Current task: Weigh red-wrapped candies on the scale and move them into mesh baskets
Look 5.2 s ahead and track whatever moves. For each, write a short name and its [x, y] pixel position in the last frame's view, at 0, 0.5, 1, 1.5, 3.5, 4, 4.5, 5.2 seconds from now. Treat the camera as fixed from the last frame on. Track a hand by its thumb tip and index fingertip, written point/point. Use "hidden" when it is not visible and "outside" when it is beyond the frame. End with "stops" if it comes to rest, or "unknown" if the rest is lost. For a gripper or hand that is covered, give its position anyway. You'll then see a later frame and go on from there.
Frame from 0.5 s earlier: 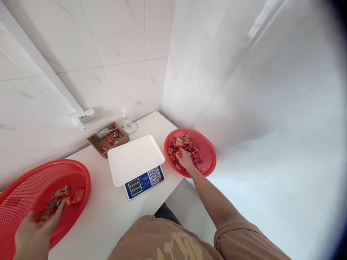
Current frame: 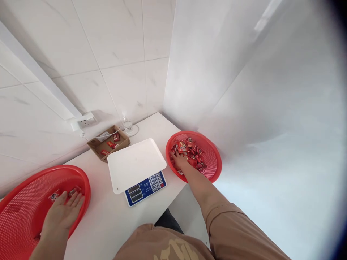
flat red candy packet: hidden hidden hidden [135, 192] [144, 164] stops
red candy with white end: hidden hidden hidden [126, 203] [122, 212] [120, 212] [121, 214] [122, 211]
left hand: [71, 193]/[73, 188] [104, 183]/[108, 178] [130, 182]/[133, 178] [130, 196]/[127, 190] [124, 202]/[125, 198] [122, 203]/[124, 200] [122, 204]/[124, 200] [125, 200]/[128, 197]
right hand: [174, 164]/[171, 152] [173, 159]/[171, 154] [174, 155]/[175, 153] [134, 197]/[135, 192] unknown

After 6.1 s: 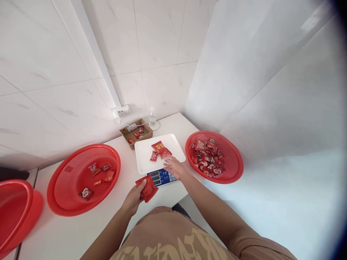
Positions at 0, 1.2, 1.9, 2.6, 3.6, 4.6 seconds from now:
red candy with white end: hidden [152, 187] [161, 161] stops
large plain red packet: [147, 188] [183, 194] [170, 178] [160, 198] [150, 188] [140, 190]
left hand: [147, 178]/[150, 182] [155, 188]/[149, 176] [149, 183]/[145, 177] [160, 190]/[159, 187] [154, 182]/[154, 182] [143, 186]/[143, 184]
right hand: [166, 156]/[166, 155] [172, 179]/[171, 187] [164, 166]/[164, 170] [160, 191]/[162, 187] [196, 165]/[196, 162] [180, 157]/[178, 154]

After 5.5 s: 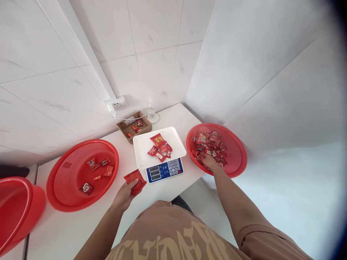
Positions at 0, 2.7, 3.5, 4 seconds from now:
red mesh basket: [16, 212] [105, 188] [100, 194] [100, 195]
flat red candy packet: [165, 149] [165, 150] [155, 158] [104, 201]
large plain red packet: [135, 182] [207, 152] stops
left hand: [139, 179]/[139, 177] [81, 187]/[75, 185] [142, 199]/[138, 185] [139, 199]/[137, 185]
right hand: [200, 157]/[200, 154] [166, 152]/[167, 144] [151, 158]/[151, 158] [161, 161]/[158, 155]

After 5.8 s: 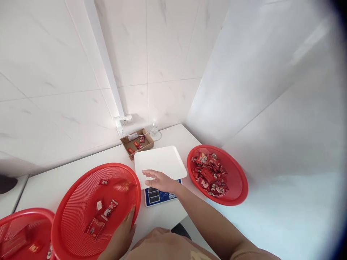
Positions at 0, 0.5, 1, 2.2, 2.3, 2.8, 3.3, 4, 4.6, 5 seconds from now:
red mesh basket: [97, 215] [97, 207] [97, 206] [98, 211] stops
red packet with yellow characters: [123, 186] [116, 215] stops
red packet with heart print: hidden hidden hidden [176, 173] [164, 183] [157, 170] stops
dark red wrapped candy: hidden hidden hidden [188, 179] [177, 187] [176, 198] [164, 195] [159, 187] [168, 176] [167, 173]
red candy with gold end: hidden hidden hidden [185, 170] [173, 177] [173, 187] hidden hidden [149, 195] [150, 198]
left hand: [133, 225]/[133, 208] [132, 218]/[132, 204] [132, 220]/[133, 207] [157, 195]/[155, 188] [158, 189]/[158, 182] [157, 176]/[154, 176] [156, 184]/[155, 188] [157, 185]/[155, 186] [151, 192]/[148, 191] [154, 197]/[151, 192]
right hand: [146, 183]/[141, 171] [200, 182]/[202, 175] [205, 183]/[210, 173] [189, 170]/[189, 169] [175, 176]/[176, 176] [174, 187]/[174, 188] [165, 184]/[164, 187] [164, 187]/[162, 182] [171, 175]/[172, 176] [176, 174]/[178, 176]

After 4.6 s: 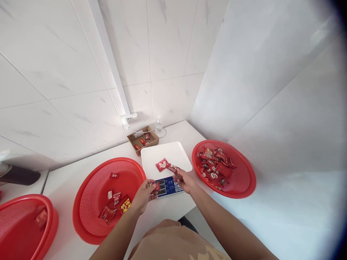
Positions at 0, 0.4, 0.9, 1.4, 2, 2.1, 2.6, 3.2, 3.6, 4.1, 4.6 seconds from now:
red packet with white emblem: [178, 178] [183, 177] [165, 175] [170, 173] [173, 157] stops
red candy with gold end: [155, 186] [156, 189] [159, 189] [158, 189] [161, 190] [162, 191] [167, 172] stops
left hand: [157, 183]/[154, 182] [160, 187]/[157, 183] [164, 183]/[165, 185] [162, 185]/[161, 186] [165, 189]/[161, 188] [164, 188]/[161, 186] [159, 187]/[155, 184] [154, 191]/[152, 191] [157, 189]/[155, 190] [156, 192]/[155, 193] [157, 194]/[156, 194]
right hand: [176, 168]/[177, 169] [181, 167]/[182, 169] [167, 172]/[166, 171] [172, 171]/[172, 172] [164, 191]/[164, 191] [165, 191]/[165, 191] [174, 173]/[174, 170] [208, 172]/[209, 171] [199, 169]/[202, 171] [215, 173]/[215, 169] unknown

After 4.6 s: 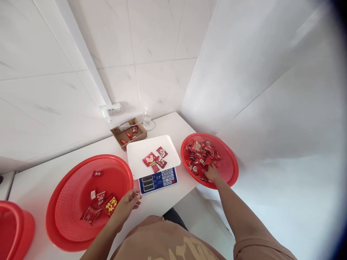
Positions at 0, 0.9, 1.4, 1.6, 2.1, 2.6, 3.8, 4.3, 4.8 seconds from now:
red mesh basket: [12, 231] [12, 231] [12, 231] [12, 231] [12, 231] [12, 231] hidden hidden [79, 206]
red mesh basket: [90, 202] [90, 202] [90, 202] [90, 202] [90, 202] [90, 202] hidden outside outside
left hand: [141, 195]/[141, 193] [135, 205]/[135, 201] [139, 206]/[140, 200] stops

